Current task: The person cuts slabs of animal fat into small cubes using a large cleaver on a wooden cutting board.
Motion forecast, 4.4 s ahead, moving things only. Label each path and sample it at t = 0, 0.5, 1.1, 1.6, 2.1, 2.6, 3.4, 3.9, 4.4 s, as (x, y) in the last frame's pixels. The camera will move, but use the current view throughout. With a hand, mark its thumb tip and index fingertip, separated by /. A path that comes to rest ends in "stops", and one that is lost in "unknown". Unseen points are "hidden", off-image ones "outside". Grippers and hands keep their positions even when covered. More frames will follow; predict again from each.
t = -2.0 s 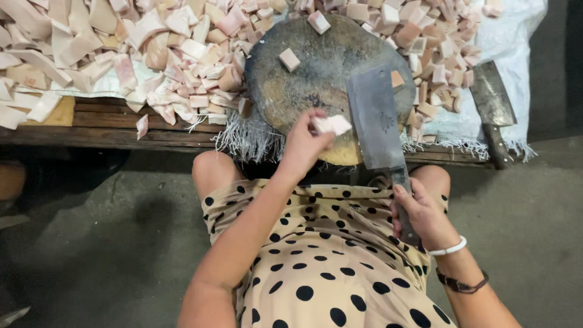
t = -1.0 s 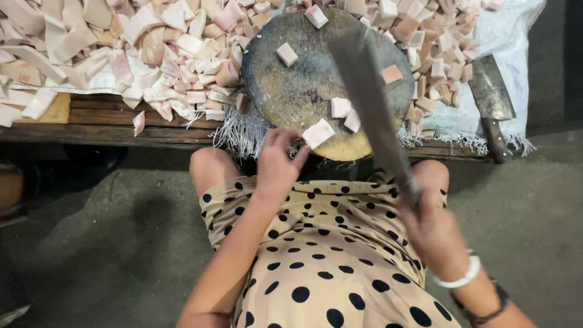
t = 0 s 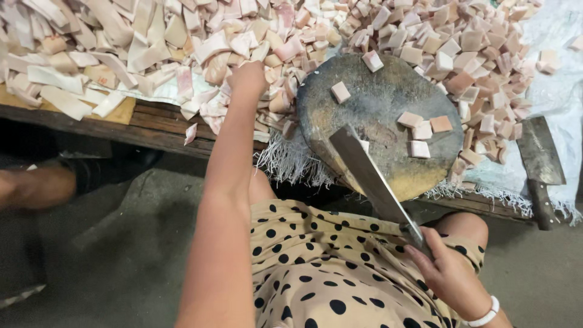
large steel cleaver: (372, 180) (423, 178) (429, 172) (419, 193) (444, 175) (410, 190) (410, 209) (433, 176) (414, 195)
narrow pinkish fat strip: (260, 53) (282, 51) (386, 174) (373, 174) (393, 156) (371, 174) (352, 173) (376, 178) (376, 178)
left hand: (262, 81)/(260, 70) (287, 70)/(288, 60) (360, 193)/(366, 191) (357, 199)/(358, 194) (388, 180)/(385, 160) (351, 182)/(359, 176) (339, 181)/(339, 174) (343, 191)/(357, 181) (368, 190)/(368, 185)
right hand: (410, 251)/(416, 238) (440, 245)/(442, 245) (450, 260)/(459, 259) (447, 275)/(459, 270) (460, 272)/(471, 259) (440, 271)/(450, 258) (443, 288)/(452, 281) (457, 281)/(471, 271) (451, 269)/(462, 265)

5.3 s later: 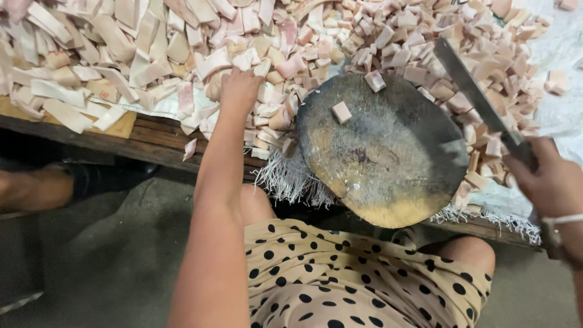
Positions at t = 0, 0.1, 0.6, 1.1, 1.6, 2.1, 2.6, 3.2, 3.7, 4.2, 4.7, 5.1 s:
large steel cleaver: (475, 96) (466, 111) (424, 196) (430, 196) (454, 181) (454, 190) (451, 192) (412, 217) (405, 211) (439, 183) (445, 183) (412, 200)
long pale fat strip: hidden hidden hidden (320, 98) (365, 190) (362, 197) (371, 189) (357, 197) (364, 204) (365, 196) (364, 197) (359, 201)
left hand: (253, 86)/(261, 81) (258, 81)/(259, 80) (248, 95)/(242, 80) (325, 111)/(318, 100) (338, 197)/(330, 186) (341, 206)/(334, 195) (351, 204)/(343, 197) (339, 203)/(332, 195) (353, 219)/(347, 213) (351, 205)/(342, 200) (355, 205)/(348, 197) (350, 208)/(344, 196)
right hand: (504, 160)/(524, 150) (492, 184)/(501, 170) (451, 277)/(432, 262) (448, 277)/(435, 275) (465, 297)/(469, 299) (466, 304)/(475, 306) (466, 303)/(473, 306) (452, 306)/(468, 295) (439, 298)/(458, 295) (463, 300)/(476, 295) (467, 300)/(478, 302) (443, 288)/(457, 300)

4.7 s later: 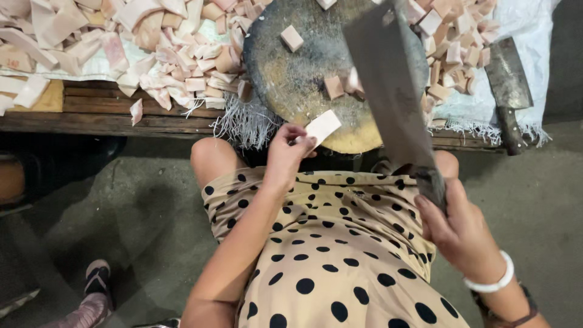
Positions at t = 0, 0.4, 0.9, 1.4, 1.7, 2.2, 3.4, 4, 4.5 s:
large steel cleaver: (392, 96) (365, 123) (354, 134) (364, 139) (379, 156) (348, 143) (381, 118) (350, 139) (382, 163)
long pale fat strip: (319, 129) (315, 134) (318, 131) (328, 121) (316, 119) (318, 128) (328, 121) (327, 130) (327, 122)
left hand: (312, 140)/(305, 134) (308, 144)/(301, 134) (316, 144)/(301, 144) (330, 135)/(320, 117) (320, 130)/(308, 117) (291, 132)/(276, 126) (324, 139)/(318, 132) (330, 144)/(325, 130) (319, 132)/(313, 126)
right hand: (421, 203)/(431, 204) (401, 200)/(415, 209) (396, 210)/(402, 200) (401, 217)/(412, 208) (409, 233)/(423, 236) (389, 212)/(402, 201) (412, 206)/(428, 202) (391, 211)/(407, 201) (424, 230)/(423, 228)

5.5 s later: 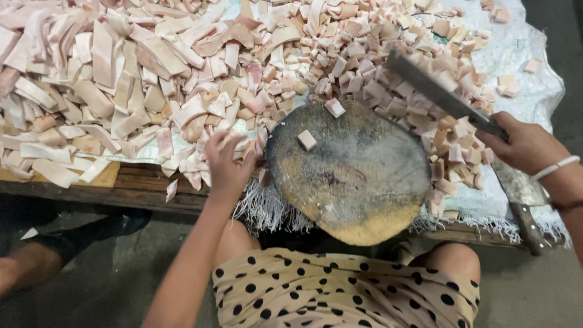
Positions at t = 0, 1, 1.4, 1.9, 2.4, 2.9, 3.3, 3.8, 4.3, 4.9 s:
large steel cleaver: (435, 91) (397, 207) (398, 185) (394, 166) (376, 212) (375, 210) (375, 209) (381, 218) (417, 211) (373, 246)
flat white fat strip: hidden hidden hidden hidden hidden (216, 139) (216, 139) (331, 194) (342, 239) (332, 233)
long folded fat slab: hidden hidden hidden hidden (191, 187) (243, 187) (247, 197) stops
left hand: (253, 156)/(244, 140) (260, 40)/(254, 36) (247, 110)/(259, 102) (228, 130)/(241, 105) (195, 133)/(197, 126) (226, 149)/(222, 144) (214, 134)/(204, 127) (298, 199)/(297, 189) (322, 242)/(317, 238) (317, 233)/(308, 228)
right hand: (475, 143)/(488, 136) (411, 258)/(428, 247) (412, 257)/(429, 248) (406, 229)/(417, 230) (392, 274)/(392, 274) (389, 274)/(390, 275) (395, 268)/(382, 266) (401, 295)/(394, 293) outside outside

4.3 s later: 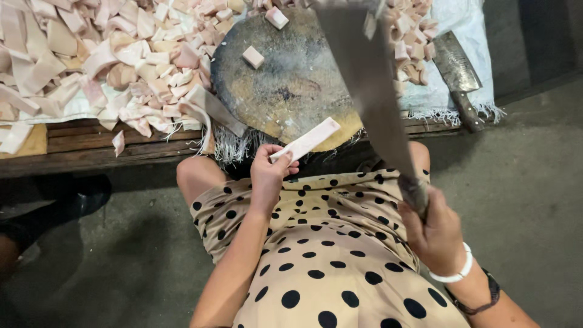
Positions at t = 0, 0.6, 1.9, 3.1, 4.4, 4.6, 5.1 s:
large steel cleaver: (369, 91) (336, 142) (305, 139) (349, 115) (293, 118) (279, 109) (328, 122)
flat white fat strip: (306, 141) (296, 140) (272, 137) hidden hidden hidden hidden
long folded fat slab: (210, 109) (210, 109) (210, 109) (197, 100) (268, 126) (271, 124) (250, 136)
left hand: (288, 153)/(283, 151) (283, 147)/(274, 145) (274, 151)/(266, 150) (188, 98)/(196, 99) (249, 105)/(241, 99) (255, 107)/(248, 101) (249, 125)/(241, 109)
right hand: (400, 204)/(408, 195) (380, 214)/(389, 207) (357, 204)/(369, 203) (385, 179)/(389, 187) (341, 166)/(354, 160) (330, 163)/(343, 153) (369, 176)/(374, 177)

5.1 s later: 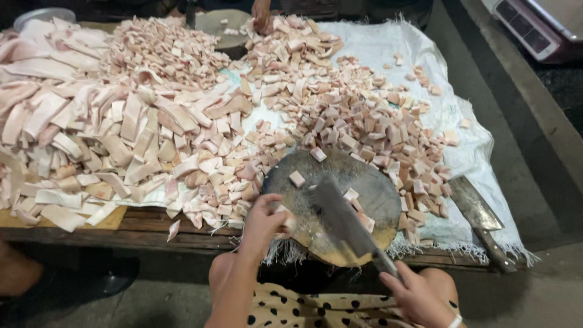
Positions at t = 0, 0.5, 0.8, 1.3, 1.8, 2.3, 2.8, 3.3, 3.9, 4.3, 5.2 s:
large steel cleaver: (346, 219) (368, 202) (350, 220) (347, 214) (350, 205) (338, 206) (353, 200) (404, 179) (361, 176) (337, 214) (354, 192)
long folded fat slab: (285, 220) (311, 216) (311, 215) (312, 218) (307, 220) (304, 220) hidden hidden hidden hidden hidden
wide pale fat strip: (328, 189) (328, 189) (328, 189) (328, 189) (328, 189) (328, 189) (343, 191) (350, 192) (300, 177) (295, 186) (298, 203)
left hand: (284, 212)/(279, 198) (290, 228)/(288, 223) (286, 229)/(284, 223) (293, 228)/(291, 224) (300, 228)/(292, 222) (299, 226)/(291, 224) (309, 204)/(306, 201) (346, 179)/(339, 173) (289, 175)/(287, 167) (288, 193)/(283, 188) (294, 224)/(290, 218)
right hand: (381, 274)/(386, 276) (393, 275)/(399, 279) (384, 286)/(392, 277) (379, 292)/(390, 290) (378, 288)/(391, 291) (371, 289)/(382, 285) (386, 270)/(391, 275) (419, 254)/(424, 259) (381, 245)/(388, 249) (367, 270)/(370, 275) (383, 280)/(393, 279)

